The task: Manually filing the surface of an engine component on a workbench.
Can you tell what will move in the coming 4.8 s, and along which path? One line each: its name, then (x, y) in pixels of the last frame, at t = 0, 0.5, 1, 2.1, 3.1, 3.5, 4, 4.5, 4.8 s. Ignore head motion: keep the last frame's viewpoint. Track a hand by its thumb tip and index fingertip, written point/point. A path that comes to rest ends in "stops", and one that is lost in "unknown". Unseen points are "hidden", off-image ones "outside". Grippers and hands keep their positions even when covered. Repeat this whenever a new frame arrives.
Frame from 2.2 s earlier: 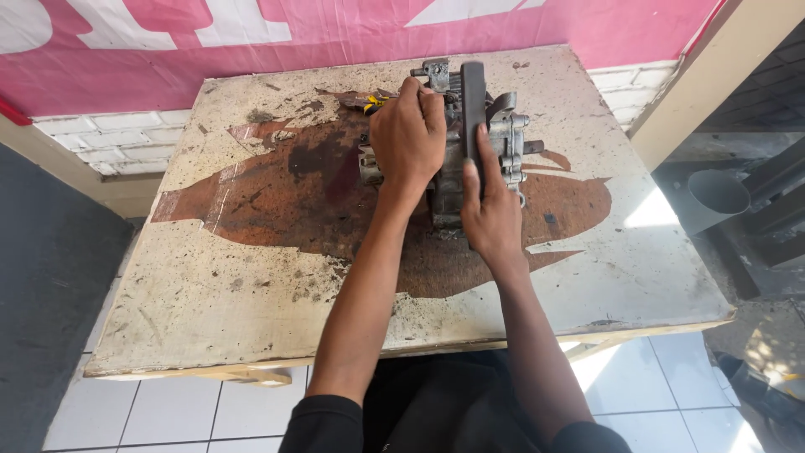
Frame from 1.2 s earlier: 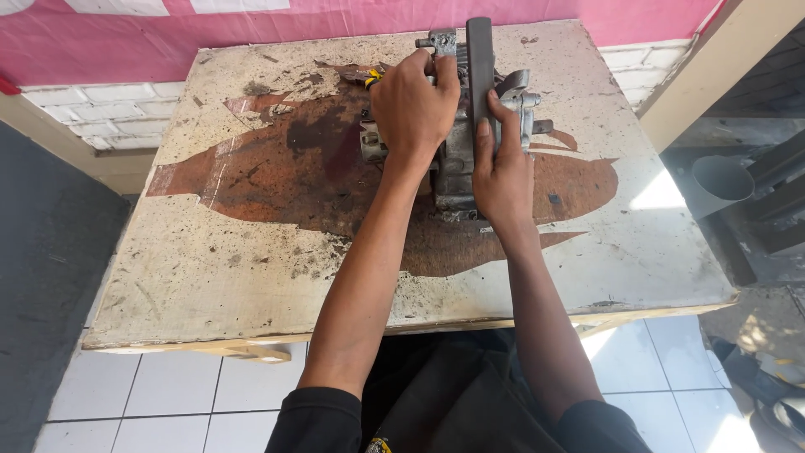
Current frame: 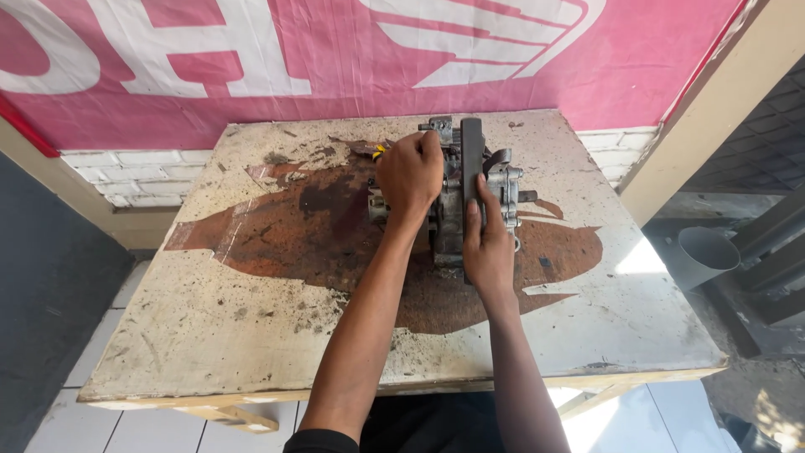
flat dark metal file: (472, 196) (472, 188) (472, 191) (471, 192) (472, 216) (474, 201) (473, 190) (474, 191) (475, 202)
right hand: (475, 205)/(476, 174) (473, 197)/(474, 169) (474, 199)/(475, 171) (475, 201)/(473, 174) (475, 225)/(475, 197) (476, 212)/(477, 184) (475, 200)/(477, 171) (474, 200)/(476, 172) (478, 212)/(480, 184)

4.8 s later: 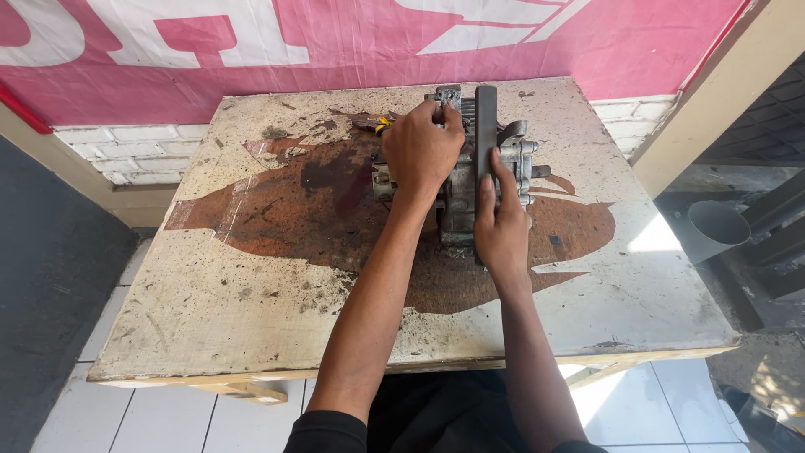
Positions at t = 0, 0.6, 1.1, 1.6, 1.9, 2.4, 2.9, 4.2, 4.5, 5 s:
flat dark metal file: (485, 171) (485, 168) (484, 161) (484, 171) (485, 181) (483, 165) (484, 168) (486, 196) (485, 179) (487, 188)
left hand: (447, 107)/(446, 127) (461, 116)/(445, 130) (451, 110)/(447, 129) (451, 119)/(440, 116) stops
right hand: (489, 182)/(491, 151) (488, 176)/(491, 145) (485, 169)/(489, 136) (485, 180)/(489, 148) (488, 188)/(490, 156) (490, 167)/(489, 135) (490, 175)/(491, 143) (486, 207)/(488, 176) (483, 188)/(485, 156) (484, 200)/(488, 168)

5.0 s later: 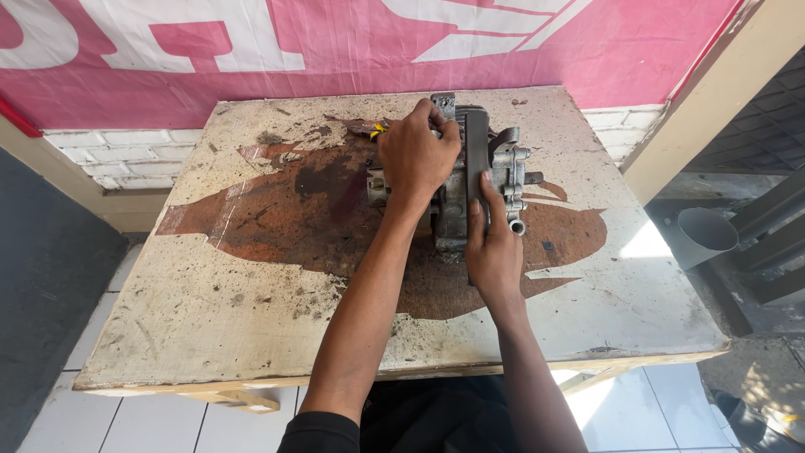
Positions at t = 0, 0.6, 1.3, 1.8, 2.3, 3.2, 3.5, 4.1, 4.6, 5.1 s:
flat dark metal file: (478, 194) (473, 161) (472, 198) (469, 171) (472, 181) (475, 163) (475, 178) (474, 155) (477, 192) (476, 171)
right hand: (475, 205)/(478, 174) (475, 168)/(476, 138) (471, 206)/(475, 176) (472, 180)/(472, 149) (475, 189)/(477, 158) (477, 171)/(479, 141) (474, 189)/(478, 158) (475, 162)/(478, 130) (471, 201)/(476, 169) (476, 181)/(479, 150)

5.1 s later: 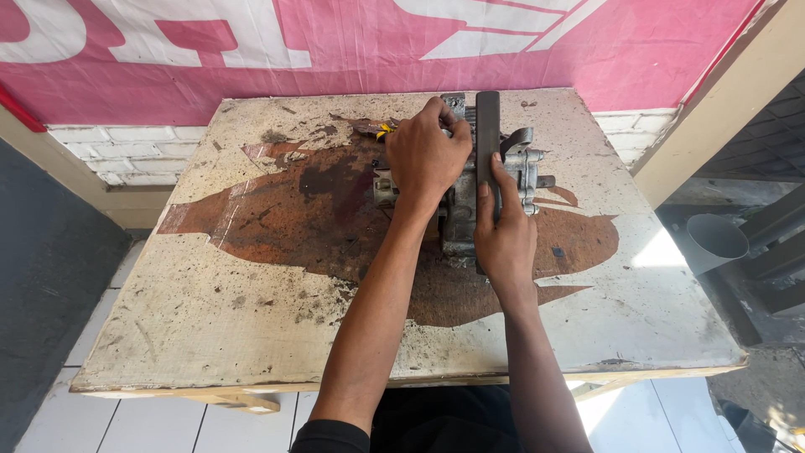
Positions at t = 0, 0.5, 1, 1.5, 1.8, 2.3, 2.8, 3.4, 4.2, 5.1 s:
flat dark metal file: (488, 177) (488, 192) (488, 194) (490, 176) (488, 208) (490, 177) (488, 173) (490, 194) (490, 188) (489, 171)
right hand: (488, 188)/(491, 156) (487, 202)/(492, 172) (486, 203)/(490, 172) (486, 187)/(490, 156) (484, 216)/(489, 185) (485, 188)/(489, 157) (485, 182)/(488, 151) (489, 202)/(490, 171) (488, 197)/(489, 166) (490, 179)/(493, 147)

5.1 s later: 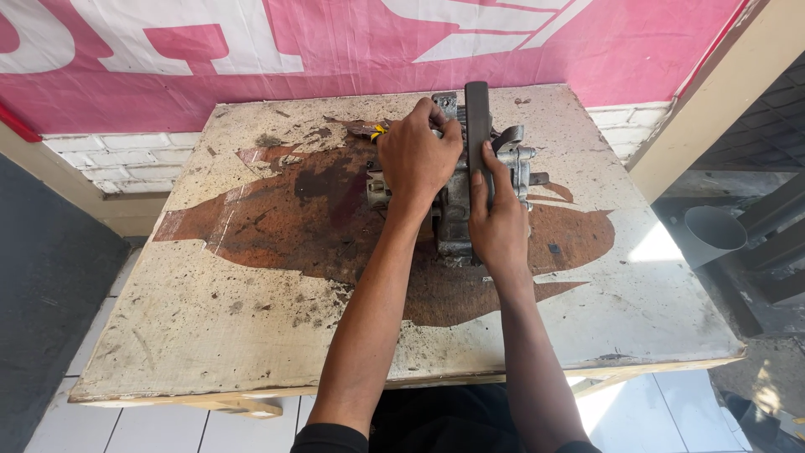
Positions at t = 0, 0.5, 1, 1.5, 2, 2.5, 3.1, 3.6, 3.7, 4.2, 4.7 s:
flat dark metal file: (479, 169) (482, 201) (478, 171) (482, 183) (483, 193) (479, 164) (480, 177) (482, 195) (483, 199) (480, 178) (480, 171)
right hand: (480, 177)/(482, 145) (481, 207)/(481, 176) (482, 180)/(481, 147) (481, 193)/(483, 162) (482, 203)/(484, 171) (481, 174)/(480, 143) (480, 190)/(481, 158) (481, 206)/(484, 174) (481, 209)/(485, 177) (482, 192)/(486, 161) (481, 182)/(482, 151)

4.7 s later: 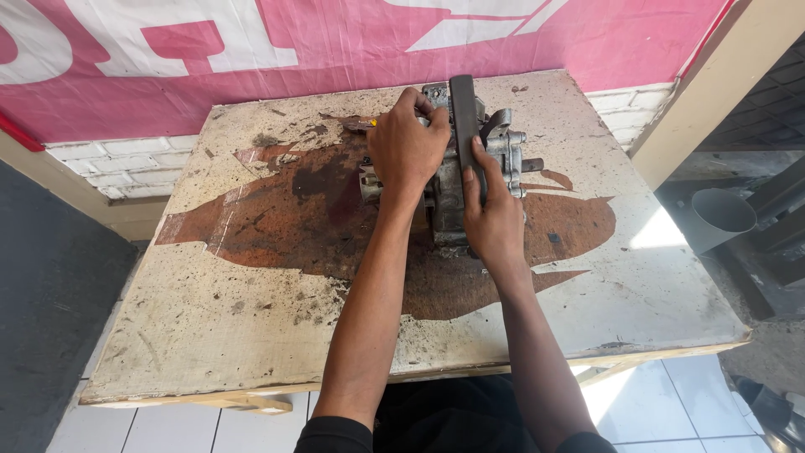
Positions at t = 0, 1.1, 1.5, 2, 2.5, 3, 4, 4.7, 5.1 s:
flat dark metal file: (469, 162) (473, 181) (469, 159) (470, 171) (472, 183) (468, 161) (471, 175) (469, 154) (470, 187)
right hand: (470, 173)/(470, 142) (472, 192)/(473, 159) (471, 169)/(471, 138) (469, 183)/(469, 150) (476, 198)/(482, 167) (471, 170)/(470, 140) (472, 184)/(473, 153) (472, 162)/(470, 132) (472, 195)/(473, 161)

